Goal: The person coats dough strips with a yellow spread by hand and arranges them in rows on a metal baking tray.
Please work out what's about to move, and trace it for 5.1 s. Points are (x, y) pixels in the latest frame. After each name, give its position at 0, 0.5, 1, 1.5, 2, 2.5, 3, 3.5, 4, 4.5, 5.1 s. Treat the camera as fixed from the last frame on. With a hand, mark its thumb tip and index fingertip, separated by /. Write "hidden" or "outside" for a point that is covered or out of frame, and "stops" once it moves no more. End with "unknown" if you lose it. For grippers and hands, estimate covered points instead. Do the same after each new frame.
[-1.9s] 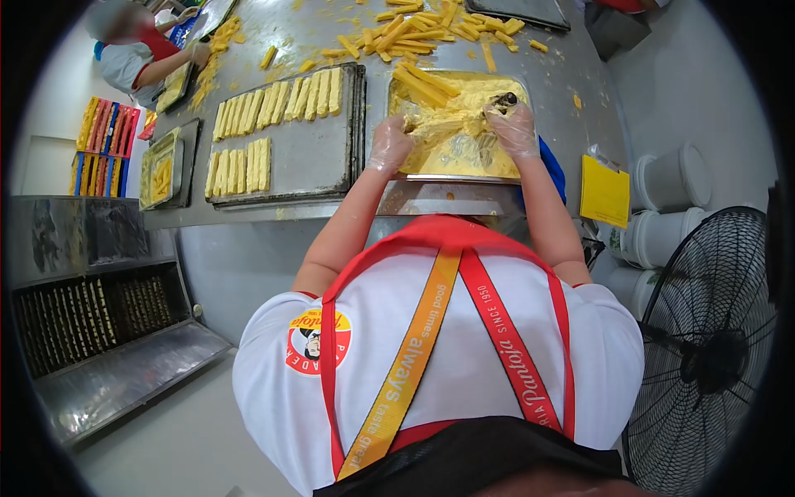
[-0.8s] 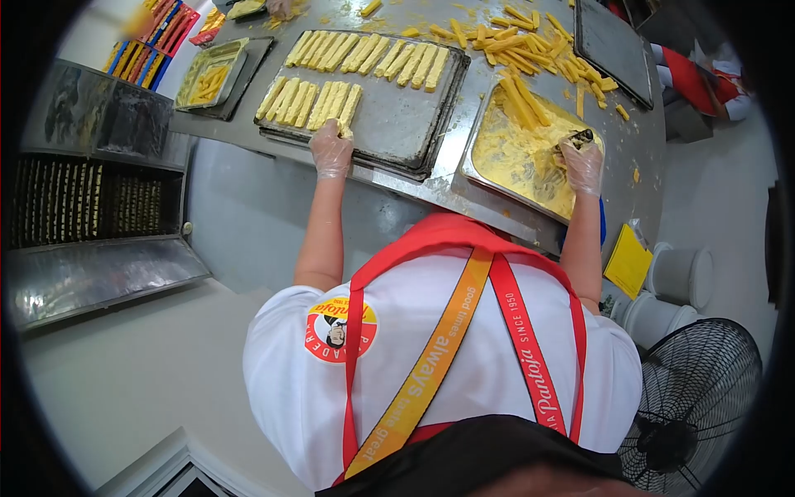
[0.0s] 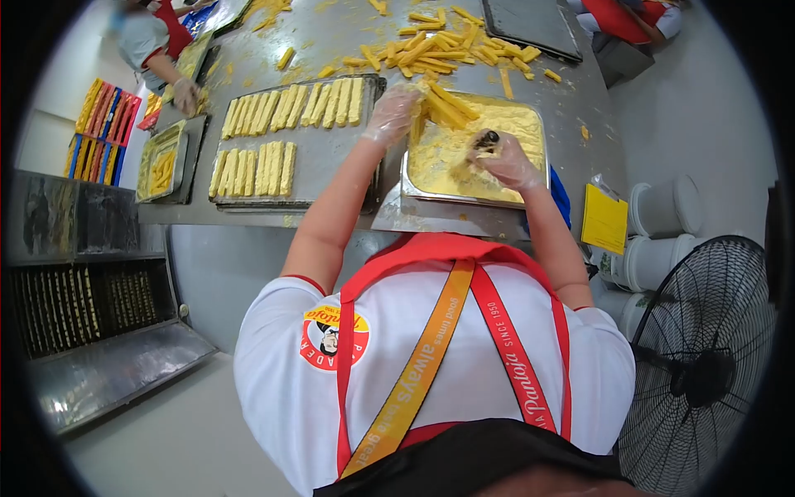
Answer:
black-handled spatula: (482, 147) (518, 129) (515, 124) (511, 129) (506, 123) (507, 130) (506, 128) (504, 136) (505, 149) (509, 124) (510, 135)
yellow dough strip: (441, 112) (442, 120) (460, 135) (456, 138) (460, 147) (302, 162) stops
yellow dough strip: (455, 103) (455, 103) (455, 103) (455, 103) (455, 103) (455, 103) (455, 103) (454, 112) (451, 143) (455, 139) (325, 150)
left hand: (414, 105)/(420, 91) (418, 113)/(423, 104) (434, 145)/(437, 128) (441, 150)/(434, 138) (435, 159)/(441, 151) (300, 186)/(294, 188) (322, 166)/(312, 153) (427, 102)/(429, 100) (436, 148)/(430, 136) (428, 146)/(430, 135) (324, 177)/(316, 171)
right hand: (479, 149)/(477, 144) (513, 138)/(513, 132) (505, 128)/(507, 124) (499, 128)/(502, 128) (499, 126)/(501, 124) (497, 132)/(502, 127) (493, 138)/(497, 136) (501, 137)/(500, 128) (504, 154)/(504, 147) (498, 126)/(504, 122) (497, 140)/(501, 133)

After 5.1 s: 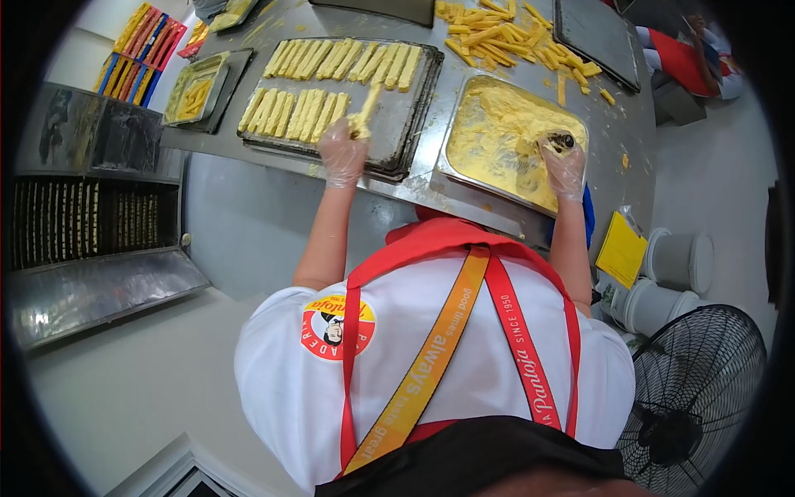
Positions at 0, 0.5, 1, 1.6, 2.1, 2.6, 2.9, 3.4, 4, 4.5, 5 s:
black-handled spatula: (556, 142) (480, 144) (451, 163) stops
yellow dough strip: (368, 108) (349, 118) stops
bunch of yellow dough strips: hidden hidden hidden hidden hidden hidden (463, 39) (459, 25) (461, 100) (471, 110) (471, 110)
left hand: (362, 135)/(354, 127) (344, 141)/(324, 133) (401, 112)/(391, 105) (394, 115)/(385, 109) (391, 117)/(384, 110) (394, 111)/(387, 105) stops
right hand: (542, 143)/(548, 137) (475, 150)/(480, 141) (505, 72)/(499, 65) (524, 35)/(517, 27) (521, 20)/(522, 11) (449, 50)/(452, 39) (481, 33)/(481, 30) (462, 40)/(462, 33) (464, 104)/(455, 84) (506, 47)/(508, 47) (519, 51)/(520, 49)

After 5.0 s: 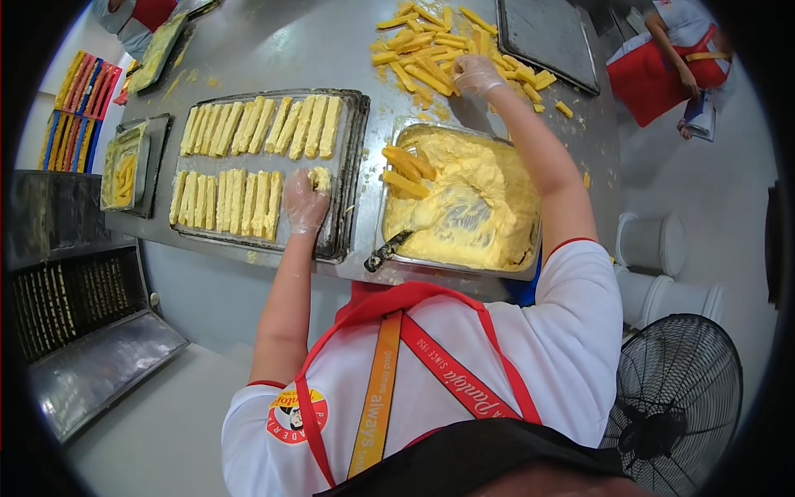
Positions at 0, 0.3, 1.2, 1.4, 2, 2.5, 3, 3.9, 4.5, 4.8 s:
black-handled spatula: (389, 250) (389, 250) (389, 250) (389, 250) (389, 250) (389, 250) (389, 250) (383, 247) (514, 209) (521, 212)
bunch of yellow dough strips: hidden hidden (474, 44) (474, 44) (451, 30) (441, 26) (473, 80) (425, 150) stops
yellow dough strip: hidden hidden hidden hidden hidden hidden hidden (409, 183) (441, 207) (450, 198)
left hand: (321, 181)/(310, 180) (318, 183)/(310, 181) (318, 182)/(310, 179) (319, 184)/(309, 179) (317, 183)/(310, 179) (319, 183)/(311, 179) (323, 181)/(308, 177) (392, 182)/(398, 177) (424, 211)/(424, 201) (431, 212)/(430, 198)
right hand: (458, 76)/(460, 73) (446, 78)/(447, 74) (450, 78)/(450, 72) (446, 76)/(445, 66) (439, 32)/(440, 25) (437, 18)/(439, 12) (462, 92)/(462, 79) (394, 251)/(385, 237) (501, 211)/(502, 202) (495, 212)/(502, 200)

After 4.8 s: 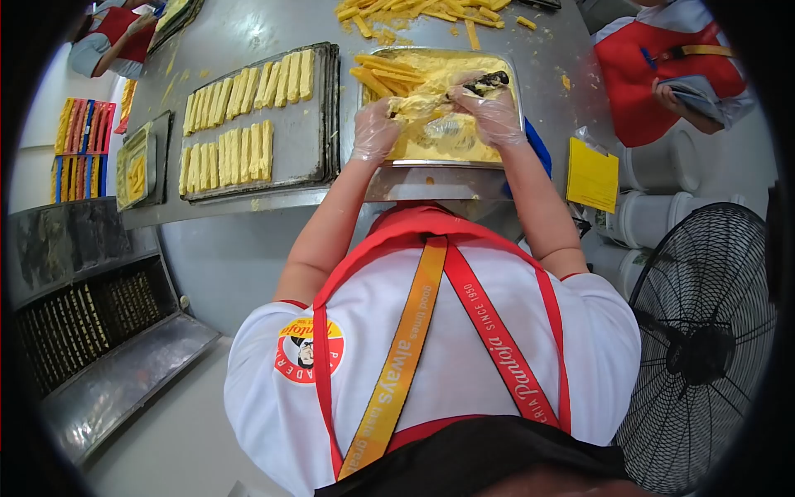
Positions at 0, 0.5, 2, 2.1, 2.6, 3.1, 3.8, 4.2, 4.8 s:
black-handled spatula: (478, 87) (476, 97) (465, 79) (462, 79) (480, 106) (486, 84) (495, 92) (453, 111) (472, 82)
yellow dough strip: (420, 103) (422, 109) (275, 148) stops
yellow dough strip: hidden hidden (376, 88) (379, 86) (396, 99) (421, 107) (284, 145) stops
left hand: (403, 116)/(400, 105) (402, 122)/(397, 114) (365, 73)/(345, 65) (366, 70)/(348, 69) (373, 119)/(369, 110) (401, 117)/(402, 107) (288, 165)/(281, 163) (288, 173)/(268, 177) (377, 83)/(380, 77)
right hand: (454, 92)/(459, 82) (459, 98)/(464, 92) (455, 91)/(453, 83) (454, 88)/(456, 74) (472, 118)/(472, 105) (473, 92)/(481, 82) (475, 96)/(481, 90) (444, 121)/(446, 110) (461, 92)/(466, 81)

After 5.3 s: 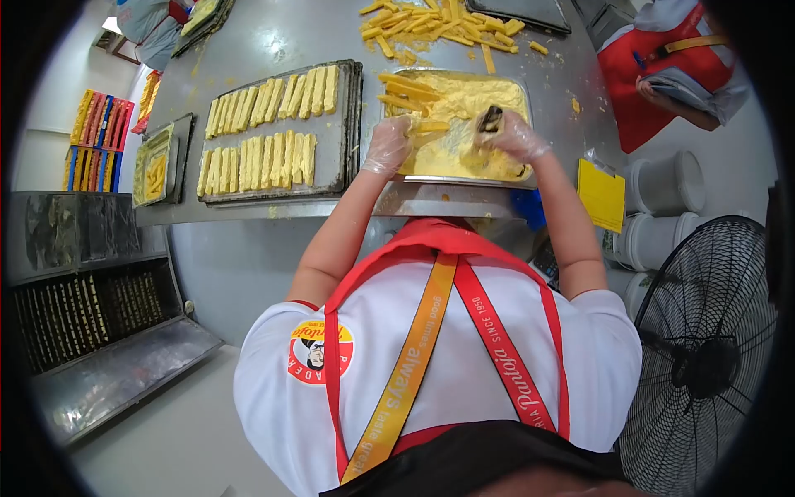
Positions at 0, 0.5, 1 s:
black-handled spatula: (488, 125) (486, 102) (494, 109)
yellow dough strip: (429, 127) (435, 124) (343, 133)
left hand: (411, 134)/(409, 127) (414, 136)/(410, 127) (337, 153)/(335, 144)
right hand: (481, 133)/(481, 125) (471, 108)/(479, 100) (476, 113)/(482, 107)

